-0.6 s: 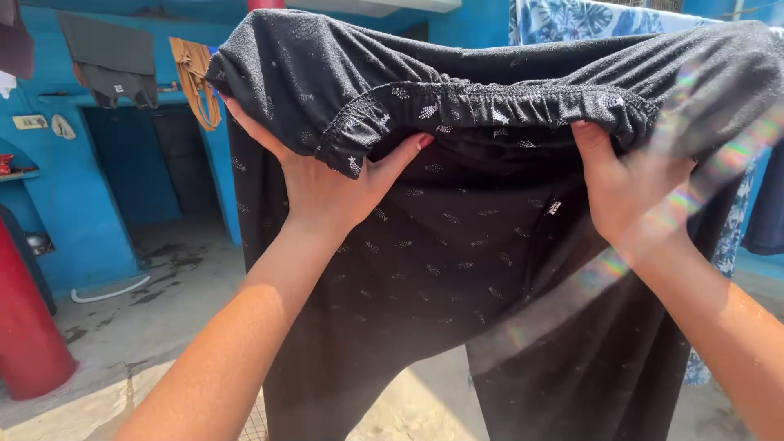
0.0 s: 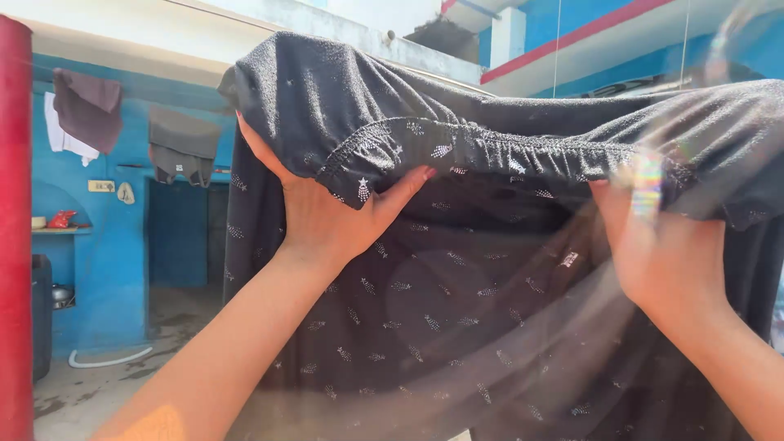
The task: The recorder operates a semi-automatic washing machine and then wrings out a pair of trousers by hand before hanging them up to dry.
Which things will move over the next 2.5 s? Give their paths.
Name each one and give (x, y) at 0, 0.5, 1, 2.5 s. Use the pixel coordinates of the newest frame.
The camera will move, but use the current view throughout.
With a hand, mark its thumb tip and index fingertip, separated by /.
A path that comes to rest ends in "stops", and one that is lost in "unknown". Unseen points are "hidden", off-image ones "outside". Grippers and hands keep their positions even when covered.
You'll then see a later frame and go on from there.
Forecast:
black patterned trousers: (496, 288) (453, 212) (453, 141) (412, 230)
left hand: (424, 173)/(388, 107) (418, 111)/(393, 60) unknown
right hand: (619, 172)/(627, 153) (566, 148)/(586, 154) (556, 104)/(559, 81) (434, 172)/(432, 133)

